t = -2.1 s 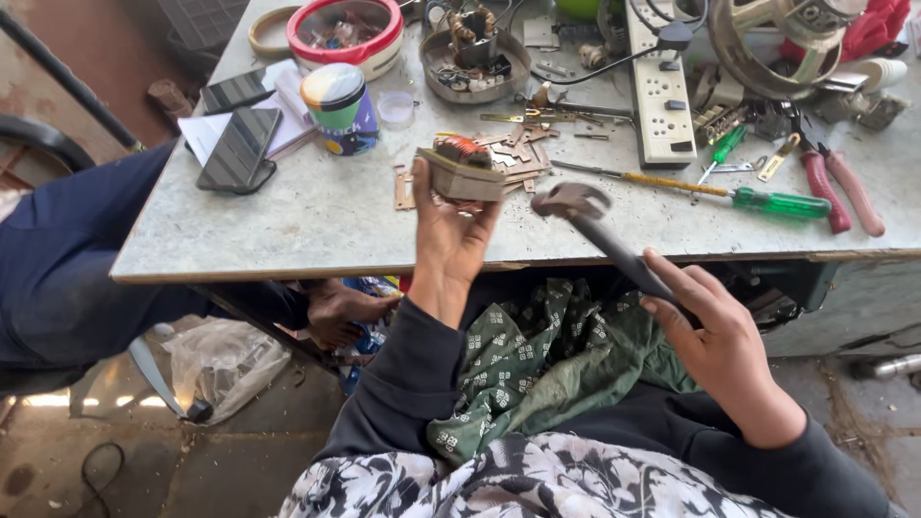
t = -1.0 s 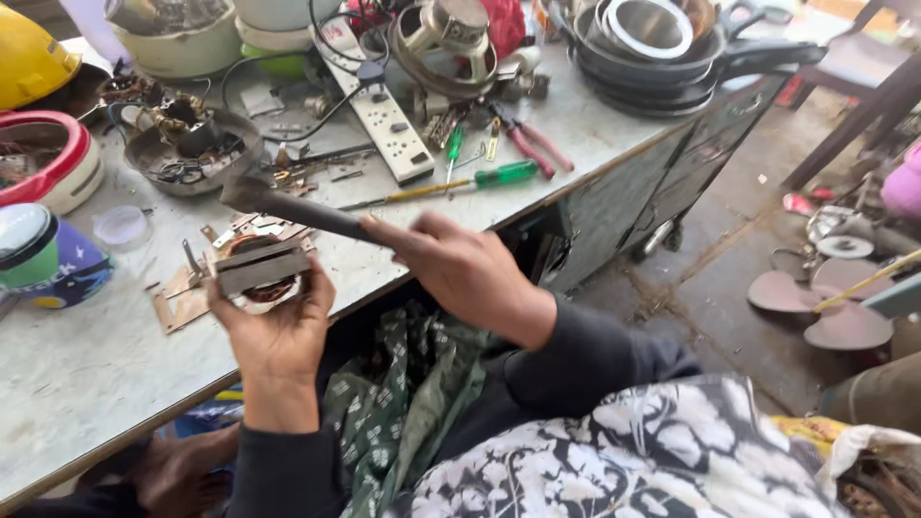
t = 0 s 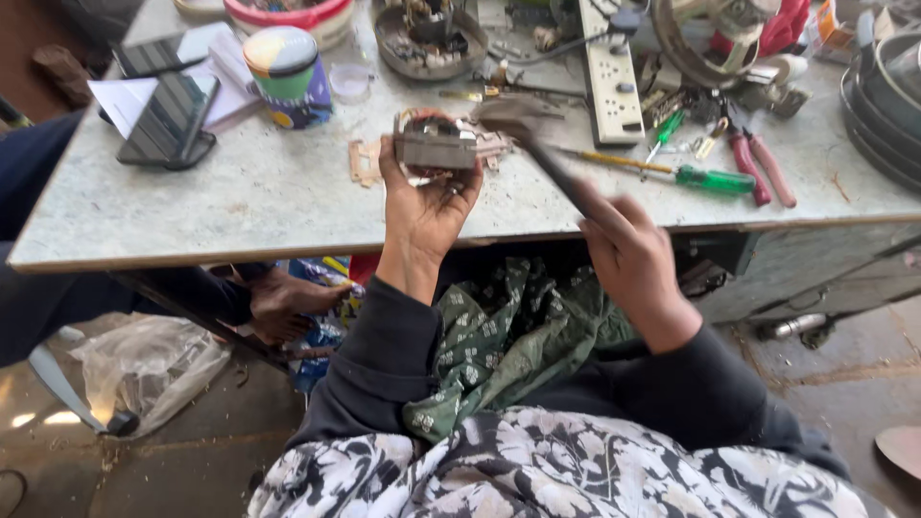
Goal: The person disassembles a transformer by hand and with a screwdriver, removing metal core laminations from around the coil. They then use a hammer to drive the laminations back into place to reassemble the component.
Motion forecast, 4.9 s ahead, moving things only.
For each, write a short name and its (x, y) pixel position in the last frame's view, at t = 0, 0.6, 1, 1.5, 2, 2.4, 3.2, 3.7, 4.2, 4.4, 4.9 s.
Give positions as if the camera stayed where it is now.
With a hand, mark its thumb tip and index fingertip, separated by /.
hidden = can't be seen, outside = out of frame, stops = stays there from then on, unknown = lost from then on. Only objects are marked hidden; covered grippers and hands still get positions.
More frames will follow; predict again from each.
transformer with copper coil: (433, 148) (451, 147) (454, 145) (451, 164) (441, 169) (417, 171) (403, 162) (425, 172) (434, 159) (442, 165) (399, 182)
claw hammer: (558, 173) (605, 182) (605, 158) (530, 185) (555, 152) (537, 169) hidden hidden hidden hidden hidden
left hand: (381, 138)/(446, 139) (403, 131)/(442, 123) (480, 187)/(437, 110) (453, 191)/(437, 120) (425, 172)/(437, 124) (370, 141)/(393, 141) (347, 149)/(380, 144) (384, 160)/(412, 137) (386, 143)/(428, 130) (392, 143)/(434, 135) (370, 167)/(412, 151)
right hand: (587, 218)/(583, 178) (611, 223)/(638, 175) (610, 227)/(632, 169) (571, 235)/(560, 181) (591, 206)/(584, 152) (576, 189)/(556, 164) (413, 126)/(403, 125) (437, 145)/(429, 133) (436, 131)/(437, 132) (443, 139)/(434, 141) (408, 146)/(408, 143)

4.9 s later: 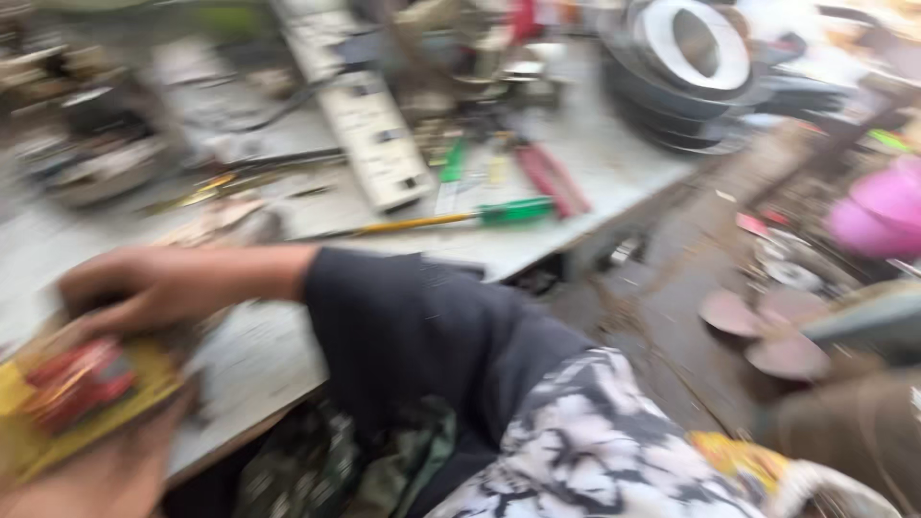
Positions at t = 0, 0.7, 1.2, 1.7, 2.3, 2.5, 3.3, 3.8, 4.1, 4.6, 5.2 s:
transformer with copper coil: (79, 396) (94, 384) (43, 393) (52, 387) (55, 390) (47, 388) (86, 390) (82, 393) (94, 382) (141, 362) (176, 350)
left hand: (9, 393)/(88, 331) (31, 374)/(108, 328) outside/(54, 340) outside/(49, 337) outside/(33, 343) outside/(24, 338) (83, 405)/(9, 361) (71, 417)/outside (99, 397)/outside (227, 356)/(65, 325) (249, 353)/(96, 308)
right hand: (56, 347)/(68, 328) (63, 333)/(68, 339) (109, 392)/(13, 313) (92, 367)/(24, 314) (124, 372)/(62, 321) (115, 353)/(60, 318) (134, 351)/(117, 343) (132, 325)/(117, 316) (94, 311)/(59, 297) (127, 342)/(103, 319) (125, 326)/(114, 309)

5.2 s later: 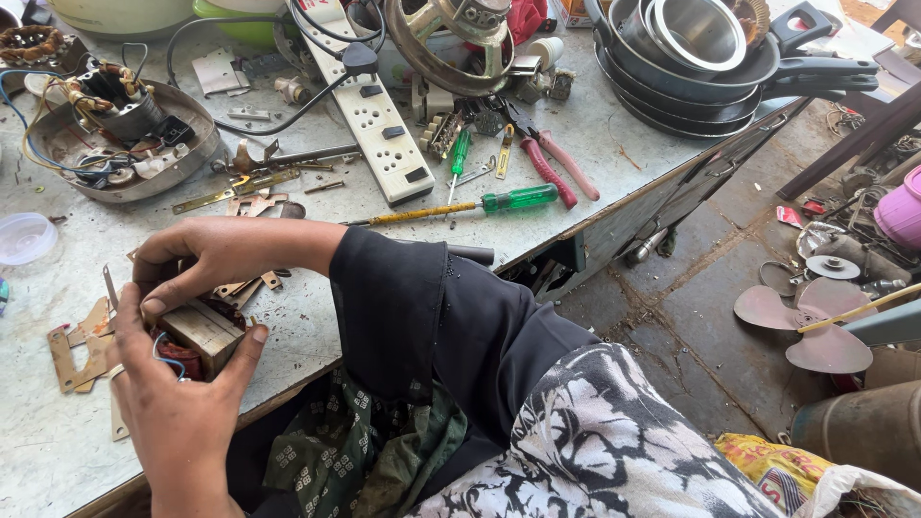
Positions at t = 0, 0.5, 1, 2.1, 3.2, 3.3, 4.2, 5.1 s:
transformer with copper coil: (199, 335) (102, 369) (66, 380) (132, 331) (155, 311) (165, 315) (232, 312) (213, 322)
claw hammer: (374, 240) (374, 240) (374, 240) (374, 240) (366, 243) (372, 241) (317, 281) (343, 262)
left hand: (266, 339)/(124, 295) (18, 415)/(65, 323) outside/(76, 337) (0, 378)/(122, 291) (107, 334)/(105, 288) (127, 329)/(93, 284) (293, 338)/(177, 280) (267, 349)/(157, 292)
right hand: (150, 312)/(142, 298) (135, 336)/(73, 297) (125, 366)/(58, 305) (196, 349)/(95, 281) (382, 259)/(365, 221) (387, 249)/(371, 212) (370, 286)/(321, 245) (382, 277)/(346, 240)

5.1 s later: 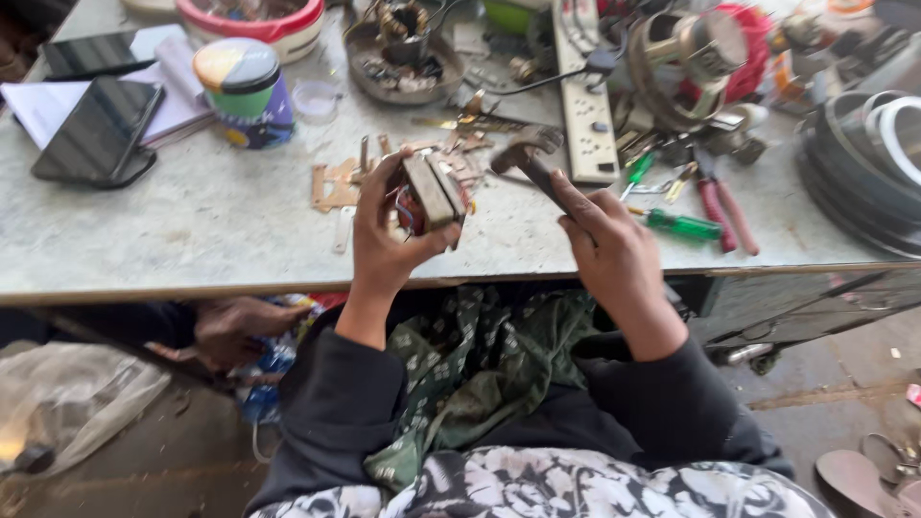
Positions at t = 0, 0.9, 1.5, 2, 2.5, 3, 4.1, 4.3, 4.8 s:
transformer with copper coil: (430, 191) (492, 220) (500, 229) (466, 203) (432, 207) (418, 212) (427, 210) (440, 202) (439, 205)
claw hammer: (554, 184) (560, 218) (564, 240) stops
small green screwdriver: (636, 173) (636, 173) (636, 173) (636, 173) hidden hidden (474, 262) stops
long screwdriver with yellow shaft and green handle: (629, 210) (629, 210) (629, 210) (620, 207) (601, 211) stops
left hand: (457, 230)/(405, 153) (438, 199)/(499, 194) (447, 209)/(503, 197) (416, 190)/(469, 183) (386, 198)/(430, 180) (369, 191)/(424, 179) (384, 196)/(424, 186) (398, 188)/(425, 176) (399, 188)/(424, 180)
right hand: (561, 219)/(555, 173) (518, 262)/(520, 176) (555, 244)/(563, 189) (653, 229)/(654, 209) (629, 195)/(607, 176) (638, 180)/(616, 165) (484, 296)/(473, 260) (478, 287)/(467, 251) (474, 285)/(465, 247)

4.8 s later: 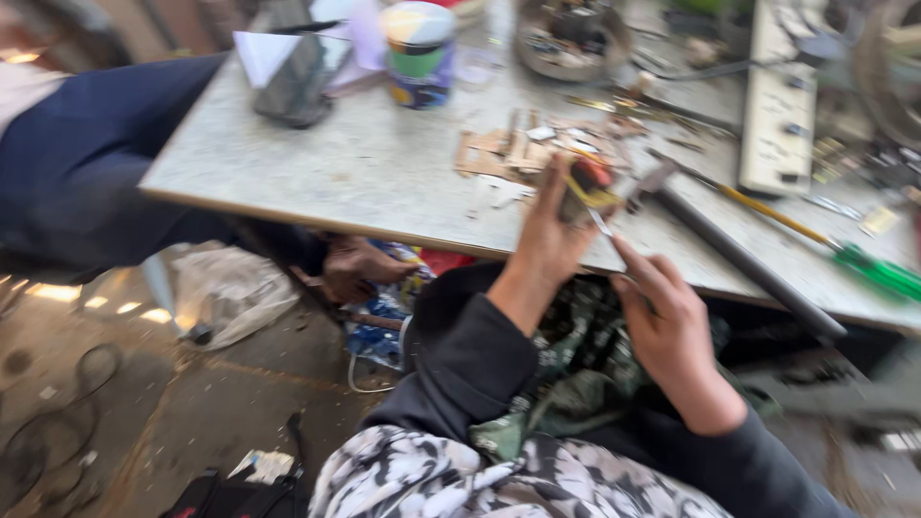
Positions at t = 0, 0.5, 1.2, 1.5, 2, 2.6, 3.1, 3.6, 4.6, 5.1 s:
transformer with copper coil: (589, 187) (560, 194) (578, 212) (579, 207) (607, 194) (612, 203) (598, 213) (595, 213) (612, 233) (612, 247)
claw hammer: (731, 249) (731, 249) (731, 249) (731, 249) (731, 249) (731, 249) (731, 249) (777, 236) (805, 286) (791, 320)
small green screwdriver: (622, 252) (601, 271) (638, 269) (628, 281) (658, 269) (665, 293) (794, 220) (769, 238) stops
left hand: (551, 162)/(577, 158) (528, 175)/(556, 165) (555, 196)/(569, 175) (612, 216)/(589, 187) (593, 171)/(585, 158) (652, 241)/(604, 159) (626, 259)/(593, 155) (617, 261)/(581, 168) (616, 289)/(610, 192) (597, 294)/(625, 207)
right hand: (615, 282)/(615, 237) (615, 309)/(606, 263) (638, 303)/(644, 246) (639, 319)/(641, 261) (645, 294)/(649, 247) (658, 311)/(665, 267) (776, 228)/(795, 191) (717, 262)/(732, 229) (797, 358)/(827, 305) (808, 394)/(829, 347)

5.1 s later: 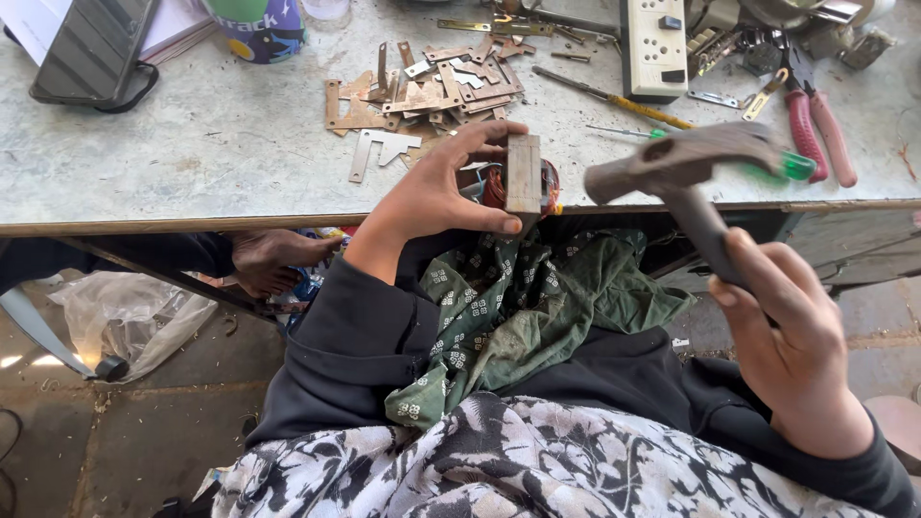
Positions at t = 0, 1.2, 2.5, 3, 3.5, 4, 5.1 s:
transformer with copper coil: (521, 180) (536, 192) (520, 165) (513, 146) (524, 173) (528, 184) (530, 191)
claw hammer: (702, 223) (716, 263) (625, 141) (630, 149) stops
left hand: (516, 234)/(527, 133) (526, 245)/(543, 143) (510, 175)/(504, 95) (502, 155)/(494, 88) (526, 230)/(539, 122) (524, 244)/(544, 133) (525, 249)/(545, 137)
right hand: (725, 287)/(738, 239) (772, 332)/(751, 283) (642, 176)/(623, 140) (528, 216)/(560, 106) (520, 228)/(547, 124) (517, 240)/(553, 139) (540, 240)/(562, 143)

